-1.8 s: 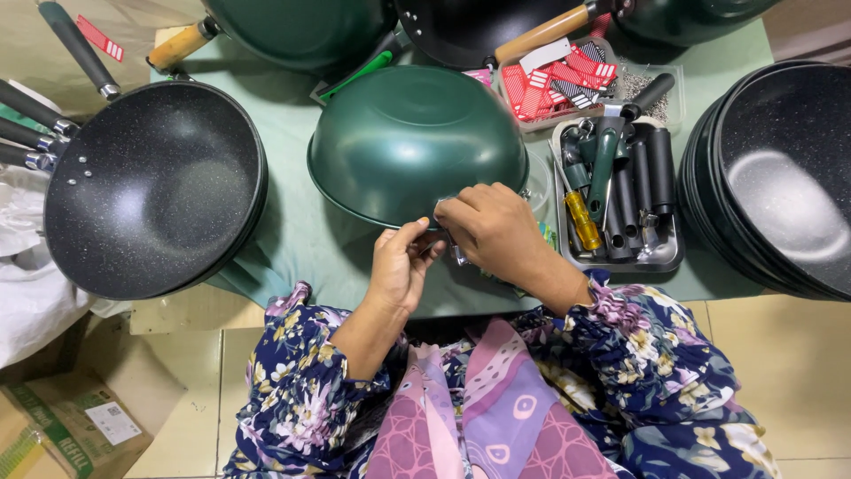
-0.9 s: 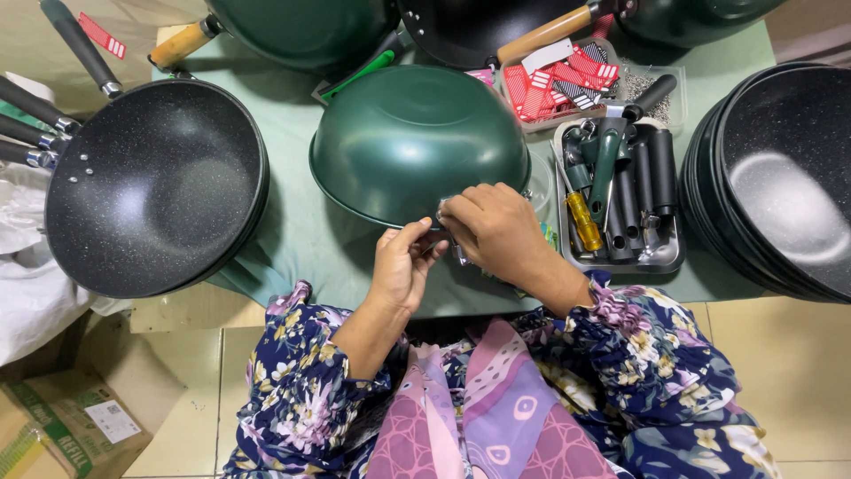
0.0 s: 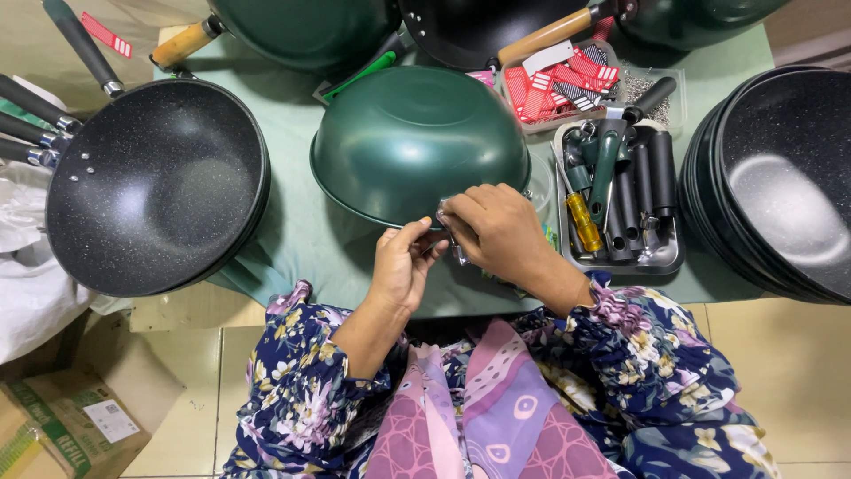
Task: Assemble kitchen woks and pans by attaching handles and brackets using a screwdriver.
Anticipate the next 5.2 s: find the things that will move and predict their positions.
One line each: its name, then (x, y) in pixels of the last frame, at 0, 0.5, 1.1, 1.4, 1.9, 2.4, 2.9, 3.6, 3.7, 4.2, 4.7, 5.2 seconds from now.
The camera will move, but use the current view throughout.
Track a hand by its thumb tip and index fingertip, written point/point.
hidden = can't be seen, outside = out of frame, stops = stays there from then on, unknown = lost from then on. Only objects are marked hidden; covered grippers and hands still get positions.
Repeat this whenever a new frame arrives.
right hand: (446, 215)/(450, 213) (446, 215)/(449, 212) (446, 216)/(451, 214) (447, 214)/(450, 212) (449, 211)/(447, 199) (448, 210)/(448, 184) (449, 211)/(446, 184) (450, 208)/(446, 181) (451, 209)/(447, 188) (451, 210)/(446, 208) (446, 212)/(446, 213) (454, 204)/(449, 199)

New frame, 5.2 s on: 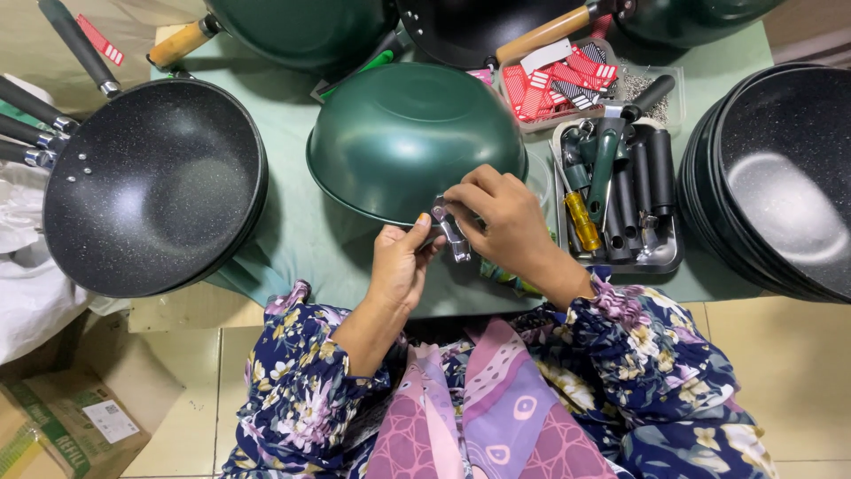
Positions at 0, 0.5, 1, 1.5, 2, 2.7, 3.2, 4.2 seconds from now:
green wok without a handle: (415, 142) (416, 143) (415, 142) (416, 142) (416, 143) (413, 140) (411, 142) (401, 62)
chrome handle bracket: (449, 228) (450, 227) (451, 225) (451, 225) (451, 226) (445, 223) (444, 220) (500, 160)
left hand: (429, 218)/(426, 214) (429, 218)/(428, 214) (429, 218)/(426, 214) (428, 221)/(425, 213) (431, 221)/(426, 212) (426, 216)/(419, 208) (424, 213)/(421, 205) (487, 123)/(458, 155)
right hand: (452, 202)/(447, 198) (451, 197)/(457, 197) (456, 200)/(453, 196) (457, 201)/(454, 197) (458, 199)/(457, 193) (508, 210)/(454, 148) (495, 185)/(463, 131) (488, 180)/(513, 109)

